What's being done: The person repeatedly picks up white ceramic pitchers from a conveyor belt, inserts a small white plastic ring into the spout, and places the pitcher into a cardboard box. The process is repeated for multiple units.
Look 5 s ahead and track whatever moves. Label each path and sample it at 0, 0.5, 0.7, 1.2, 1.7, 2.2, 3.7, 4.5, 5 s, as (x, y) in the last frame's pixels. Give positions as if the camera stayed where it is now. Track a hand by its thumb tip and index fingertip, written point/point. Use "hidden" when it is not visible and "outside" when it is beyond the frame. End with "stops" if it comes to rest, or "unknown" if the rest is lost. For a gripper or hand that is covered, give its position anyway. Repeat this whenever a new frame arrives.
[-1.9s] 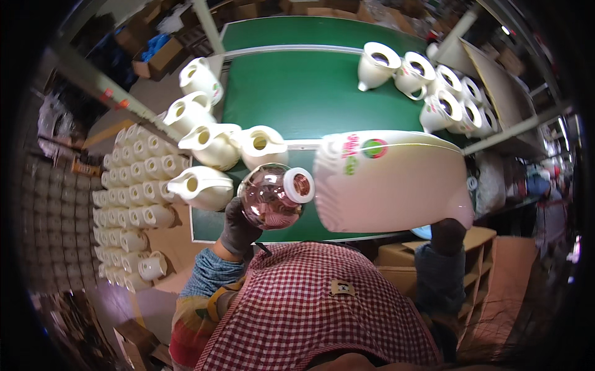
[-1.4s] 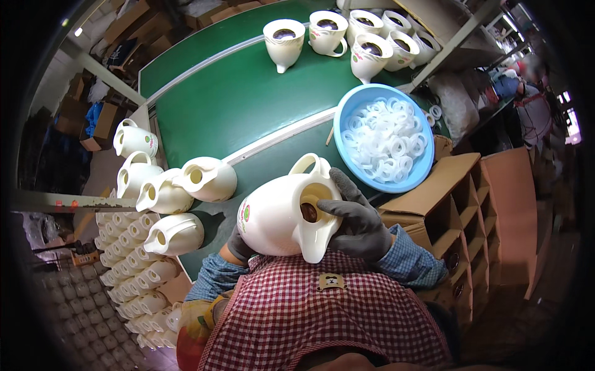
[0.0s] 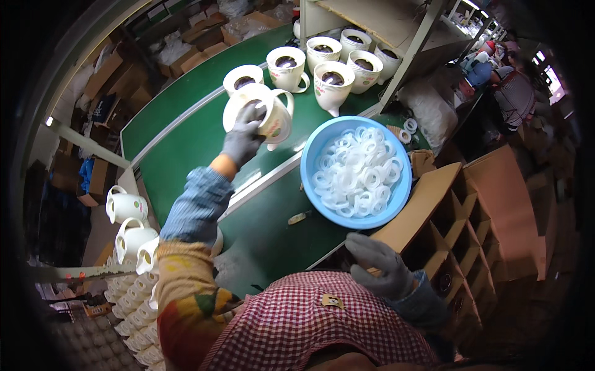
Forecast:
white pitcher with floral print: (258, 113) (286, 103) (287, 105) (299, 101) stops
shiny glass flask liner: hidden hidden (440, 280) (449, 286) (321, 266) (260, 276) (236, 273) (222, 278) (205, 291)
white plastic ring: hidden hidden hidden hidden hidden hidden (257, 262) (224, 262) (211, 269)
left hand: (262, 138)/(264, 124) (291, 106)/(291, 97) (290, 111)/(293, 101) (307, 221)/(314, 207) (288, 275)/(312, 250) (225, 286)/(254, 257) (206, 281)/(234, 255) (199, 290)/(217, 268) (186, 308)/(196, 286)
right hand: (355, 269)/(351, 245) (452, 269)/(462, 252) (478, 286)/(480, 281) (449, 291)/(463, 272) (347, 290)/(344, 253) (337, 211)/(338, 202) (257, 257)/(257, 249) (232, 275)/(214, 238) (212, 243)/(194, 215)

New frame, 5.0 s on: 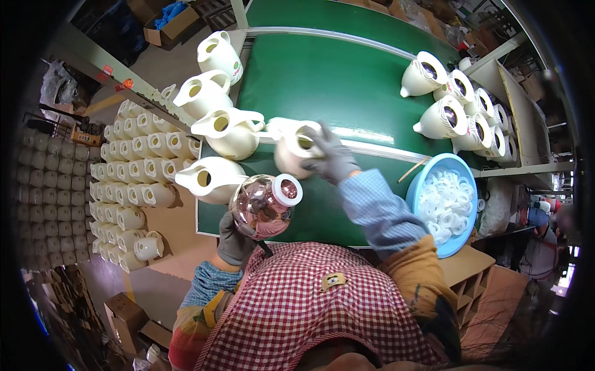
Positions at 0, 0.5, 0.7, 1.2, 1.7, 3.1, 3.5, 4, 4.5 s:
white pitcher with floral print: (297, 148) (366, 208) (354, 224) (361, 237) (367, 236) (378, 52) (393, 62) stops
shiny glass flask liner: (263, 206) (291, 201) hidden hidden hidden hidden hidden hidden hidden
shiny glass flask liner: hidden hidden hidden hidden hidden hidden hidden (414, 352) (437, 272)
left hand: (227, 212)/(250, 193) (285, 196)/(314, 186) (343, 226)/(352, 201) (353, 235)/(362, 211) (355, 234)/(364, 209) (371, 61)/(382, 49) (385, 88)/(394, 82) (376, 169)/(387, 165) (413, 252)/(420, 242)
right hand: (305, 165)/(310, 125) (420, 247)/(431, 187) (380, 270)/(410, 211) (381, 279)/(416, 224) (385, 278)/(423, 229) (440, 280)/(454, 267) (452, 333)/(450, 333) (415, 353)/(423, 352) (443, 303)/(465, 287)

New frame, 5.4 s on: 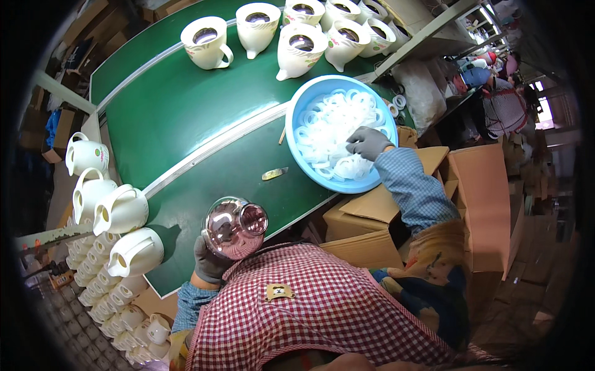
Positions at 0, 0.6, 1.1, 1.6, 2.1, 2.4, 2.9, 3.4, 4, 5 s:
white pitcher with floral print: (136, 252) (136, 252) (136, 252) (136, 252) (136, 256) (167, 210) (179, 233) (195, 226) (203, 223) (238, 73)
shiny glass flask liner: (234, 228) (237, 222) (202, 230) (172, 255) (155, 308) (153, 289) hidden hidden hidden hidden
white plastic ring: hidden (250, 213) (216, 219) (164, 243) (148, 292) (149, 267) hidden hidden hidden hidden
left hand: (198, 236)/(228, 209) (204, 222)/(233, 206) (171, 242)/(194, 213) (157, 271)/(164, 244) (151, 335)/(148, 306) (147, 314)/(146, 289) (177, 246)/(174, 216) (197, 228)/(194, 200) (204, 221)/(208, 195) (235, 99)/(240, 82)
right hand: (346, 149)/(347, 144) (263, 232)/(260, 216) (224, 244)/(209, 229) (178, 265)/(147, 238) (151, 255)/(130, 253) (186, 197)/(173, 175) (208, 247)/(181, 216) (227, 239)/(209, 200) (236, 235)/(221, 195) (269, 220)/(262, 197)

